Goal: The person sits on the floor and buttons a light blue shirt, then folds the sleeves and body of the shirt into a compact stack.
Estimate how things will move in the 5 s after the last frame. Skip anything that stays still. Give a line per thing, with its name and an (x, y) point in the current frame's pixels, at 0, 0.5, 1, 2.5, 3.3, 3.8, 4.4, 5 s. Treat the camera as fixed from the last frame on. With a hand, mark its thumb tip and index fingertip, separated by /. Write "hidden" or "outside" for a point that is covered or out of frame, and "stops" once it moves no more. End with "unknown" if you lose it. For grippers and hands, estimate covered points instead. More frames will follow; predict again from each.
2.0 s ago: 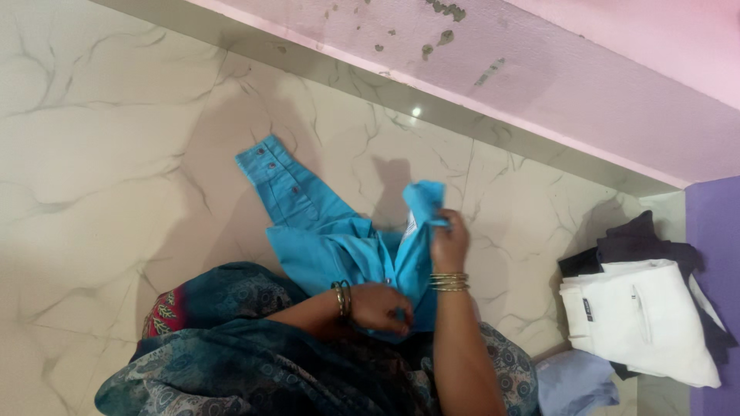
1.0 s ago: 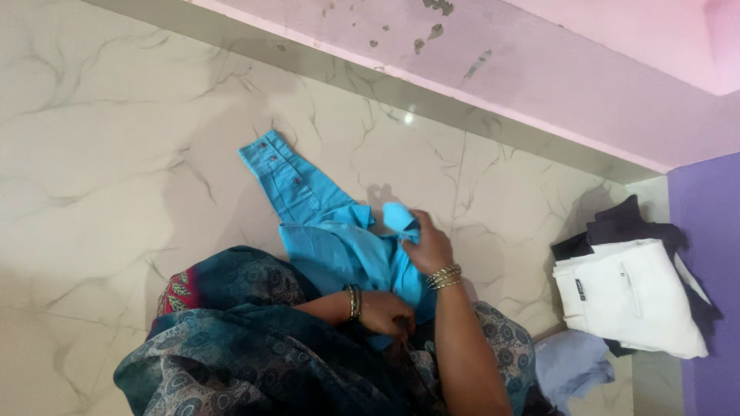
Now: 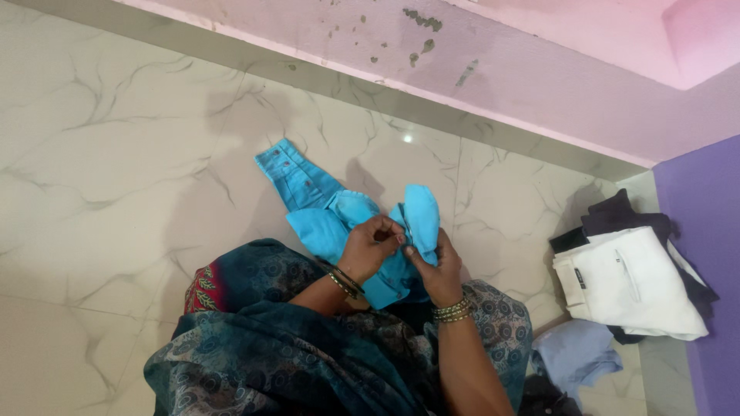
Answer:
light blue shirt: (364, 233) (379, 232) (359, 237) (352, 231) stops
left hand: (402, 237)/(399, 235) (370, 202)/(366, 199) (385, 228)/(384, 225) (379, 228)/(379, 227) (379, 227)/(381, 223) (378, 227)/(378, 225) (381, 229)/(379, 220) (373, 205)/(370, 191)
right hand: (409, 248)/(421, 226) (450, 217)/(452, 207) (426, 226)/(426, 222) (388, 234)/(388, 230) (390, 234)/(389, 232) (381, 231)/(385, 231) (394, 231)/(390, 237) (386, 231)/(393, 222)

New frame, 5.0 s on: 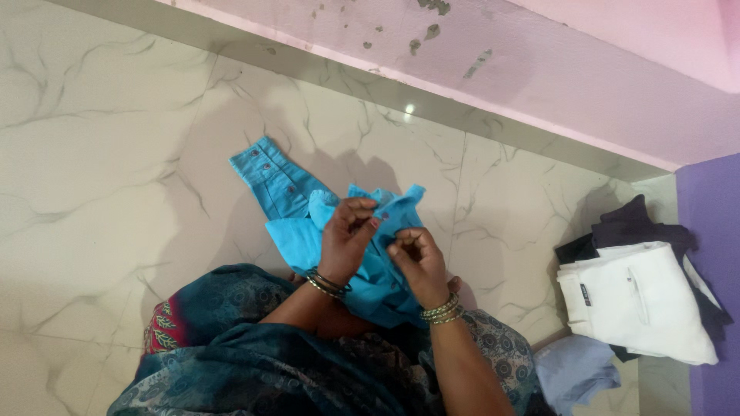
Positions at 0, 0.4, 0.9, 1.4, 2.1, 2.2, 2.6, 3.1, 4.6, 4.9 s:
light blue shirt: (353, 243) (355, 237) (352, 240) (364, 226) (347, 235) stops
left hand: (375, 219)/(373, 205) (357, 206)/(347, 186) (370, 223)/(364, 201) (353, 206)/(353, 177) (361, 253)/(363, 238) (362, 255)/(365, 241) (370, 283)/(373, 282) (371, 251)/(369, 249) (383, 247)/(380, 246) (381, 245)/(378, 245)
right hand: (390, 248)/(397, 237) (383, 265)/(384, 257) (357, 275)/(386, 239) (398, 250)/(404, 230) (410, 249)/(411, 246) (405, 255)/(410, 237) (403, 249)/(399, 238) (398, 253)/(399, 245) (391, 244)/(389, 240) (391, 245)/(390, 239)

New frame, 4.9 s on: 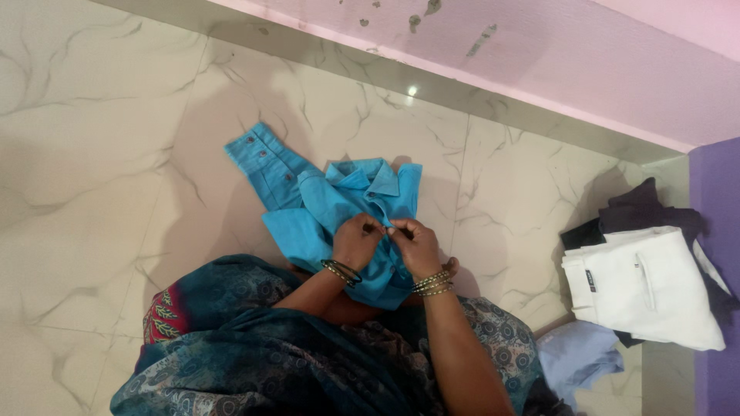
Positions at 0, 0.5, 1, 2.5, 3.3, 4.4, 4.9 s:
left hand: (381, 230)/(378, 229) (380, 229)/(380, 229) (379, 228)/(380, 226) (370, 205)/(367, 187) (380, 247)/(381, 245) (383, 230)/(382, 229) (385, 227)/(384, 225)
right hand: (391, 230)/(390, 224) (389, 231)/(387, 225) (383, 231)/(388, 227) (401, 236)/(405, 230) (396, 231)/(403, 230) (397, 233)/(392, 230) (394, 235)/(395, 231)

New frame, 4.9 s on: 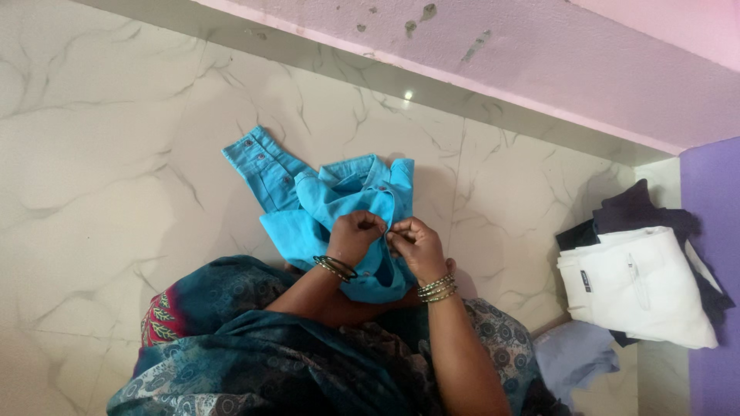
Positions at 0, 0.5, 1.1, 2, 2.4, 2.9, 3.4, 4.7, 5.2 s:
left hand: (383, 227)/(382, 226) (382, 229)/(383, 226) (385, 228)/(384, 225) (380, 225)/(380, 213) (387, 222)/(383, 213) (383, 225)/(384, 219) (380, 245)/(382, 239) (385, 233)/(386, 230) (389, 232)/(387, 232)
right hand: (392, 235)/(393, 231) (391, 233)/(392, 232) (386, 235)/(392, 232) (387, 233)/(389, 231) (396, 223)/(390, 228) (423, 212)/(428, 200) (387, 244)/(407, 236) (400, 237)/(402, 226) (395, 231)/(402, 224)

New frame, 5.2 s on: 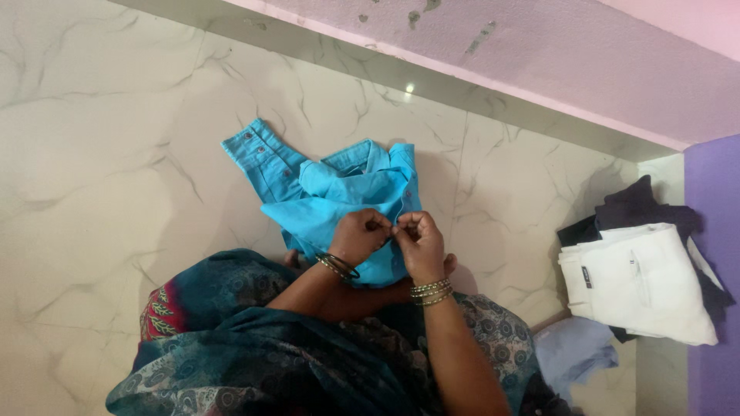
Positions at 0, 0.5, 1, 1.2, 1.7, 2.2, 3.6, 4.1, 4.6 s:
left hand: (389, 229)/(388, 229) (389, 231)/(387, 228) (389, 230)/(384, 227) (384, 227)/(383, 223) (383, 225)/(385, 223) (382, 226)/(384, 221) (373, 220)/(380, 215) (368, 230)/(372, 218) (357, 227)/(369, 213)
right hand: (395, 228)/(402, 221) (402, 228)/(408, 223) (403, 226)/(407, 224) (402, 226)/(407, 217) (389, 232)/(408, 202) (382, 231)/(406, 200) (419, 214)/(425, 203) (375, 247)/(381, 234) (373, 252)/(384, 242)

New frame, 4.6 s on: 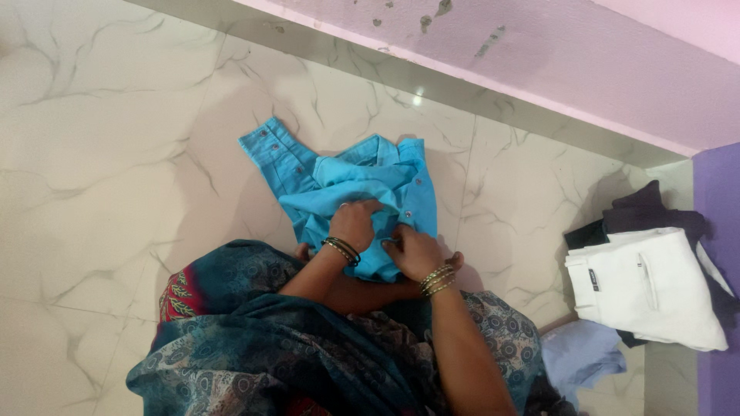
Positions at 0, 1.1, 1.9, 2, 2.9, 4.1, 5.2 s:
left hand: (369, 221)/(380, 208) (380, 237)/(385, 234) (385, 194)/(383, 192) (380, 188)/(376, 187) (369, 182)/(367, 180) (364, 176)/(362, 176) (401, 228)/(402, 225)
right hand: (384, 245)/(394, 236) (429, 243)/(431, 230) (433, 214)/(439, 217) (431, 217)/(438, 225) (442, 213)/(442, 210) (431, 225)/(439, 211) (436, 226)/(437, 222)

